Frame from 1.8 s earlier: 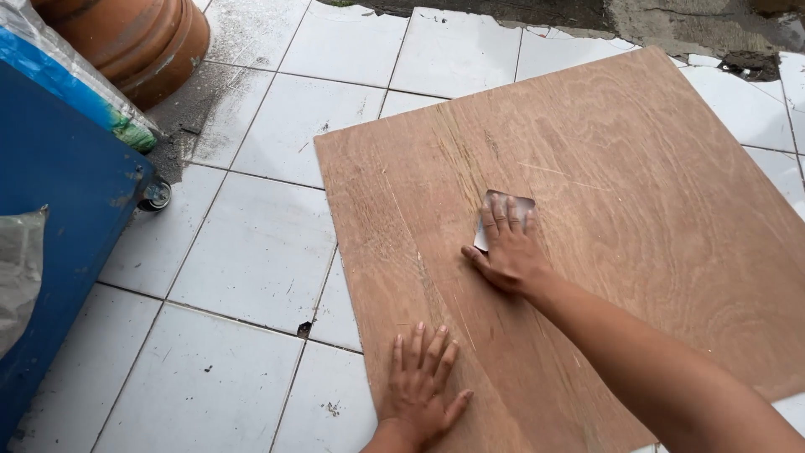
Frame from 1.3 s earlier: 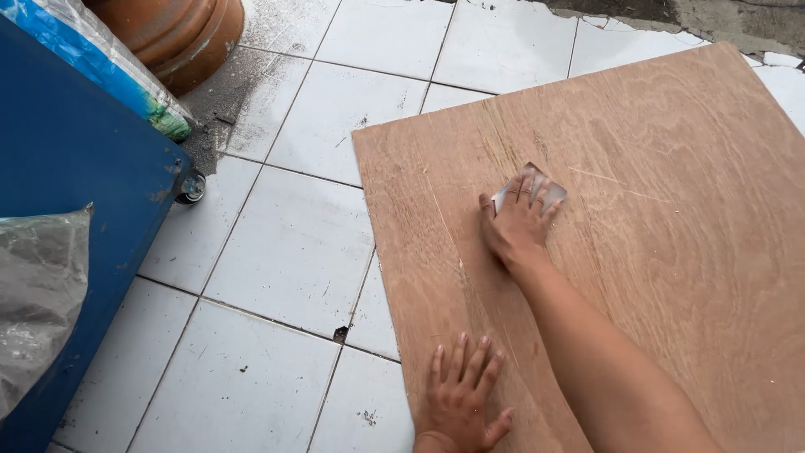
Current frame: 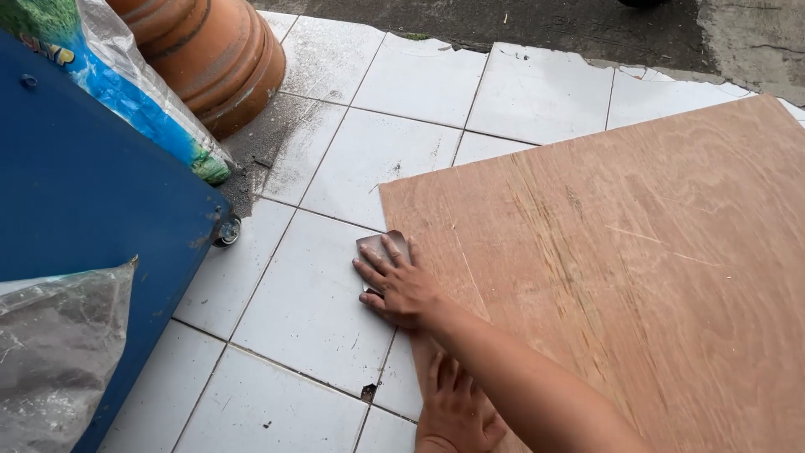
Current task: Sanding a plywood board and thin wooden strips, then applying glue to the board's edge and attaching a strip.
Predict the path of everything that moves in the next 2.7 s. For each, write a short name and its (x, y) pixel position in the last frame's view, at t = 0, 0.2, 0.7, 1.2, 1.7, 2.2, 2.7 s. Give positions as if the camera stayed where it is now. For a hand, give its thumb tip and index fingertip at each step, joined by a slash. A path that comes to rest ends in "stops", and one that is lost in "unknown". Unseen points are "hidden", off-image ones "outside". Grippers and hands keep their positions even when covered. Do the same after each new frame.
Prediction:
sandpaper piece: (382, 255) (493, 190) (389, 189) (566, 241) outside outside hidden
left hand: (500, 418)/(486, 360) (503, 418)/(492, 363) (488, 390)/(491, 367) (496, 416)/(486, 355) (451, 379)/(444, 328) (541, 388)/(519, 332) outside
right hand: (361, 295)/(356, 261) (459, 207)/(472, 176) (370, 212)/(368, 185) (539, 265)/(545, 234) outside/(611, 431) outside outside

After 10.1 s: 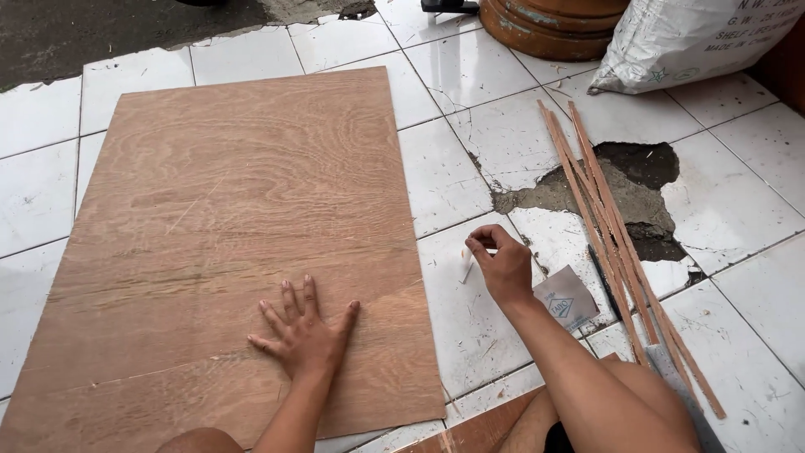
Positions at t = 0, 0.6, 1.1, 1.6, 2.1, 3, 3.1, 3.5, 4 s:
plywood board: (245, 233) (210, 222) stops
thin wooden strip: hidden hidden (611, 222) (629, 218) (453, 183) (379, 208) (379, 208) (381, 215) (408, 209)
left hand: (358, 305)/(306, 276) (359, 306)/(306, 276) (374, 313)/(341, 291) (574, 301)/(563, 272) (434, 287)/(425, 268) (408, 340)/(403, 301) (411, 339)/(406, 302) (387, 321)/(393, 305) (414, 338)/(401, 312)
right hand: (468, 244)/(472, 243) (487, 256)/(485, 225) (648, 265)/(655, 253) (651, 275)/(646, 275) (459, 211)/(459, 199) (440, 334)/(437, 308) (432, 333)/(434, 311) (414, 351)/(428, 339) (462, 309)/(468, 306)

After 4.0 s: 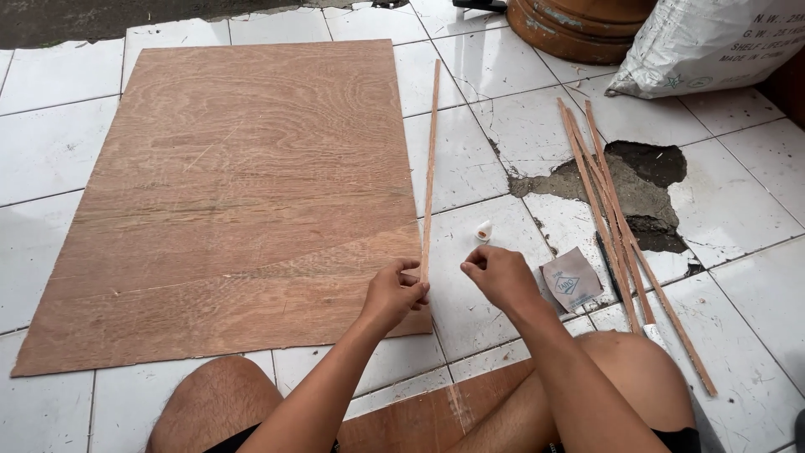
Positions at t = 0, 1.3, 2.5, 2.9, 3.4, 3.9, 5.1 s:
sandpaper piece: (570, 279) (376, 238) (382, 223) (409, 214) (427, 200) (359, 225) (408, 213)
thin wooden strip: (430, 176) (445, 196) (417, 194) (450, 222) (434, 208) (430, 211) (413, 227)
left hand: (426, 289)/(416, 270) (345, 278)/(348, 278) (321, 276)/(318, 273) (322, 264)/(311, 262) (310, 262)/(295, 268) (304, 260)/(290, 267) (265, 254)/(256, 257)
right hand: (472, 268)/(478, 268) (371, 278)/(347, 257) (384, 253)/(360, 229) (401, 244)/(385, 222) (403, 235)/(391, 212) (370, 259)/(350, 232) (397, 232)/(386, 220)

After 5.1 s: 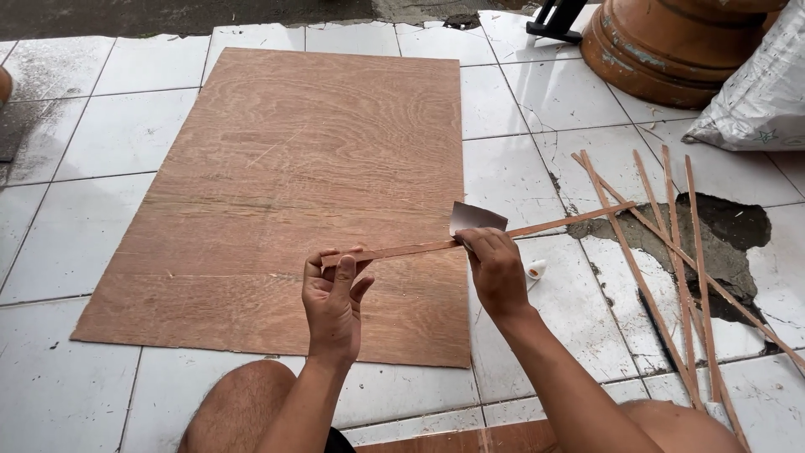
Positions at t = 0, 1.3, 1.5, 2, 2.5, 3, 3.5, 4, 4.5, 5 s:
sandpaper piece: (477, 223) (372, 261) (383, 252) (429, 230) (461, 228) (442, 224) (457, 225) (457, 227) (450, 217) (457, 228)
thin wooden strip: (484, 238) (424, 246) (422, 244) (419, 253) (400, 257) (380, 268) (381, 275) (374, 282) (359, 274) (299, 260)
left hand: (345, 251)/(335, 252) (393, 267)/(384, 269) (364, 262)/(374, 253) (394, 268)/(381, 272) (378, 259)/(367, 260) (402, 264)/(398, 261) (403, 265)/(401, 265) (408, 266)/(398, 272) (388, 267)/(378, 270) (351, 253)/(344, 253)
right hand: (464, 241)/(455, 228) (392, 291)/(366, 269) (389, 290)/(363, 270) (431, 274)/(400, 248) (447, 246)/(441, 236) (432, 263)/(414, 238) (448, 259)/(431, 235) (451, 261)/(428, 240) (445, 252)/(431, 228) (447, 243)/(445, 236)

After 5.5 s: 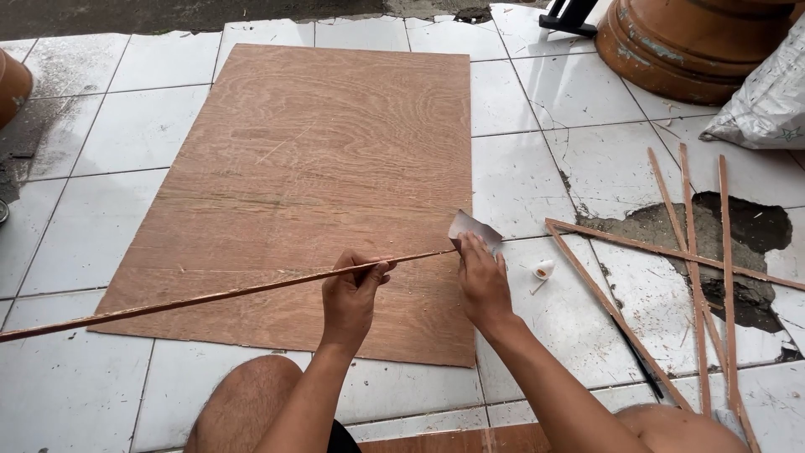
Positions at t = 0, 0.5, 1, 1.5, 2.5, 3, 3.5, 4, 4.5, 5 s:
sandpaper piece: (474, 233) (413, 245) (481, 235) (449, 238) (490, 230) (465, 287) (463, 284) (334, 235) (314, 259) (410, 412)
thin wooden strip: (252, 289) (260, 284) (249, 286) (263, 287) (251, 300) (309, 259) (292, 178) (518, 183) (538, 191) (528, 188)
left hand: (388, 265)/(382, 268) (383, 262)/(377, 263) (381, 262)/(375, 264) (376, 262)/(370, 265) (349, 283)/(338, 281) (317, 246)/(312, 255) (384, 237)/(377, 236) (341, 246)/(315, 229) (315, 275)/(297, 276) (408, 391)/(402, 378)
right hand: (454, 262)/(448, 240) (430, 272)/(410, 244) (462, 263)/(448, 236) (453, 264)/(440, 239) (467, 269)/(462, 244) (479, 275)/(490, 254) (478, 264)/(481, 255) (493, 283)/(514, 250) (441, 301)/(460, 272) (512, 291)/(529, 274)

